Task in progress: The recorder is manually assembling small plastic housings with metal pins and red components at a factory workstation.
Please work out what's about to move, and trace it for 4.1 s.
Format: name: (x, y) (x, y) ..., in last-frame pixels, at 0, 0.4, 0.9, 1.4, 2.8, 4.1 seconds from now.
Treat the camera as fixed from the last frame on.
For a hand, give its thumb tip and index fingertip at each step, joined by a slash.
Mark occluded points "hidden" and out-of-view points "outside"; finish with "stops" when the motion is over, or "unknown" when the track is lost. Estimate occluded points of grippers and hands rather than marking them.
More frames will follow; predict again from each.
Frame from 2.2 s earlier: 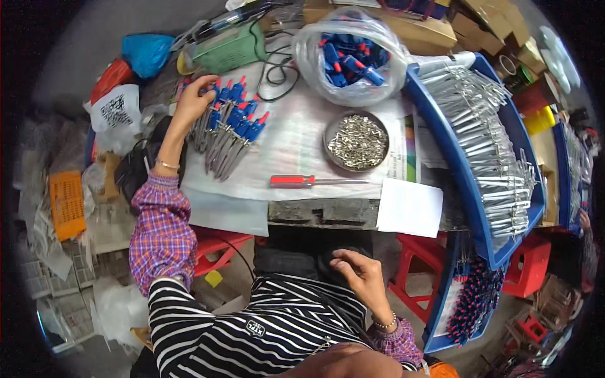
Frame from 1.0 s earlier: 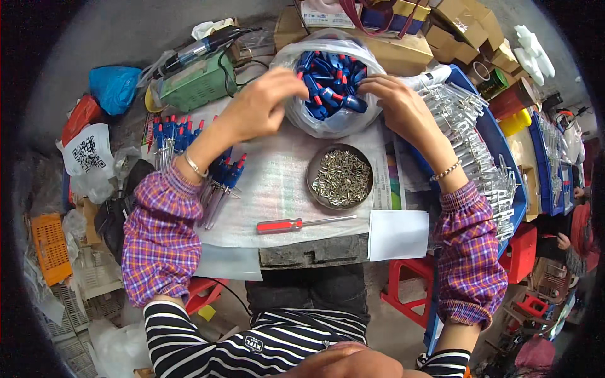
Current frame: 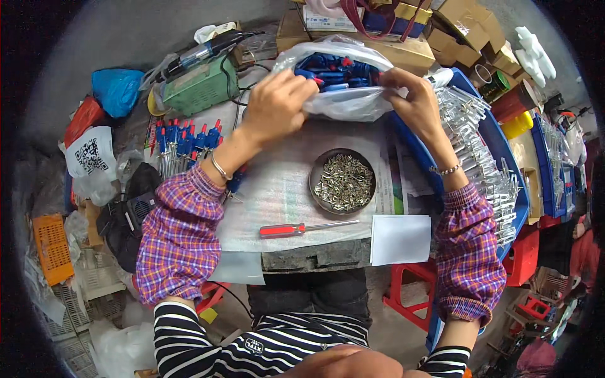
clear plastic bag of blue housings: (337, 80) (335, 76) (333, 84) (333, 99) (326, 101) (328, 99)
left hand: (303, 104)/(308, 93) (295, 82)/(301, 80) (296, 71)/(302, 69) (293, 131)/(296, 122) (276, 119)/(279, 91) (257, 121)/(272, 104)
right hand: (391, 93)/(382, 81) (387, 95)/(383, 83) (382, 72)/(378, 61) (375, 150)/(374, 134) (381, 157)/(372, 131) (516, 202)/(519, 196)

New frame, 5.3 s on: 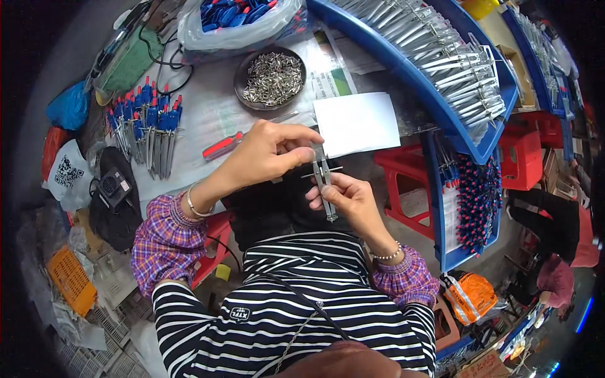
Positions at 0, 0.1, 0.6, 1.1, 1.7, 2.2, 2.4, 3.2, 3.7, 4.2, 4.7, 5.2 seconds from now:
metal compass legs with cross pin: (324, 181) (321, 184) (341, 167) (344, 156) (346, 160) (341, 160) (332, 169) (322, 187) (316, 187) (318, 187) (320, 188) (320, 194)
blue plastic housing with red tip: hidden hidden hidden hidden hidden hidden hidden hidden hidden (257, 79) (300, 155) (308, 170)
red-handled screwdriver: (230, 143) (230, 143) (230, 143) (239, 137) (261, 129) (285, 121) (249, 125) (233, 133) stops
left hand: (304, 154)/(316, 144) (306, 159)/(314, 154) (288, 153)/(298, 141) (227, 147)/(239, 125) (344, 156)/(354, 159) (283, 127)/(294, 116) (243, 130)/(252, 117) (220, 31)/(226, 15) (223, 4)/outside (242, 70)/(254, 60) (292, 143)/(297, 137) (302, 163)/(306, 157)
right hand: (324, 187)/(312, 180) (321, 188)/(309, 183) (347, 181)/(347, 175) (352, 171)/(355, 165) (351, 173)/(355, 169) (347, 173)/(349, 170) (337, 183)/(338, 178) (326, 195)/(323, 202) (320, 198)/(315, 201) stops

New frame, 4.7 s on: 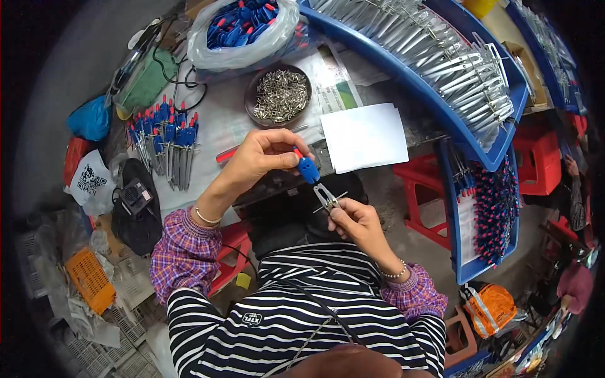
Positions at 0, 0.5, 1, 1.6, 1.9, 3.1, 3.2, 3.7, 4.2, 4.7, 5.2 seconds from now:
metal compass legs with cross pin: (330, 201) (330, 207) (328, 211) (325, 213) (324, 212) (324, 214) (324, 214) (323, 215) (322, 216) (324, 216) (331, 220)
blue plastic housing with red tip: (308, 169) (316, 184) (315, 195) (313, 202) (313, 203) (311, 204) (311, 204) (309, 205) (307, 206) (309, 207) (319, 205)
left hand: (300, 159)/(305, 152) (309, 178)/(314, 171) (309, 203)/(320, 183) (310, 212)/(315, 195) (310, 212)/(315, 196) (308, 215)/(313, 197) (308, 214)/(314, 196) (306, 215)/(311, 197) (307, 216)/(310, 196) (306, 217)/(312, 199) (276, 111)/(275, 91)
right hand: (334, 210)/(327, 216) (333, 211)/(326, 217) (331, 215)/(325, 223) (329, 216)/(322, 225) (327, 214)/(321, 225) (327, 218)/(322, 227) (328, 217)/(323, 226) (326, 222)/(323, 230) (326, 220)/(325, 231) (327, 221)/(323, 229) (332, 224)/(327, 231)

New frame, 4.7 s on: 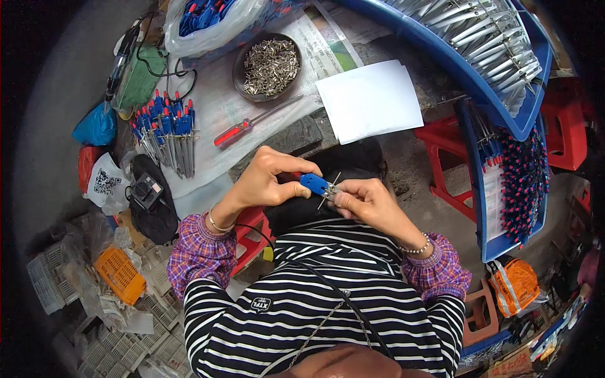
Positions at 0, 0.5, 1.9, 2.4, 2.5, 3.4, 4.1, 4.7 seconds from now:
metal compass legs with cross pin: (332, 192) (341, 195) (343, 171) (340, 176) (340, 176) (339, 184) (341, 185) (345, 184)
blue plastic housing with red tip: (314, 183) (328, 180) (328, 154) (324, 159) (324, 159) (319, 168) (324, 162) (331, 162)
left hand: (311, 195)/(315, 175) (267, 85)/(263, 65) (317, 168)/(312, 161) (317, 168)/(309, 165) (315, 168)/(306, 165) (321, 178)/(320, 155) (236, 95)/(236, 76) (253, 83)/(252, 80)
right hand: (335, 198)/(332, 206) (343, 199)/(339, 207) (342, 179)/(341, 175) (340, 186)/(342, 173) (341, 187)/(342, 173) (339, 197)/(339, 182) (338, 192)/(331, 195) (345, 188)/(336, 191)

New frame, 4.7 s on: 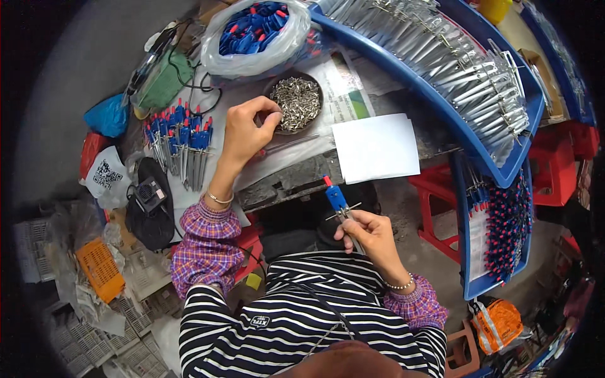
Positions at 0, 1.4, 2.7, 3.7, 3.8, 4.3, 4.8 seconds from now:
metal compass legs with cross pin: (346, 218) (343, 218) (351, 195) (355, 193) (355, 191) (355, 191) (368, 192)
blue plastic housing with red tip: (336, 197) (335, 197) (346, 175) (349, 171) (349, 171) (349, 170) (365, 159)
red-handled screwdriver: (264, 152) (264, 152) (329, 166) (325, 166) (324, 166) (320, 163) (280, 140)
left hand: (276, 113)/(276, 110) (327, 201)/(329, 182) (348, 180)/(354, 169) (349, 180)/(351, 170) (344, 172)/(345, 163) (340, 174)/(344, 167) (270, 159)/(272, 138)
right hand: (345, 222)/(337, 224) (343, 223)/(338, 229) (355, 197)/(346, 200) (358, 194)/(347, 196) (358, 193)/(347, 196) (357, 194)/(348, 196) (364, 197)/(356, 192)

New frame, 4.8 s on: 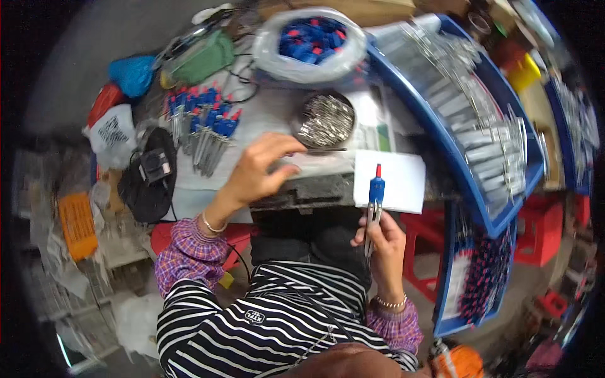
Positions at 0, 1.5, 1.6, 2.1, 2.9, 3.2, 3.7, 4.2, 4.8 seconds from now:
metal compass legs with cross pin: (372, 219) (229, 157) stops
blue plastic housing with red tip: (376, 189) (245, 138) stops
metal compass legs with cross pin: hidden hidden hidden hidden hidden hidden (529, 136) (553, 196) (391, 235)
left hand: (292, 166)/(301, 148) (271, 87)/(281, 66) (277, 84)/(287, 65) (250, 83)/(257, 78) (242, 62)/(249, 54) (239, 69)/(246, 57) (241, 67)/(245, 55) (248, 66)/(253, 57) (365, 239)/(370, 238)
right hand: (370, 222)/(362, 216) (351, 95)/(330, 72) (353, 90)/(334, 69) (347, 108)/(336, 86) (536, 127)/(532, 114) (509, 112)/(505, 106) (534, 130)/(535, 127) (570, 210)/(568, 205) (416, 233)/(419, 219)

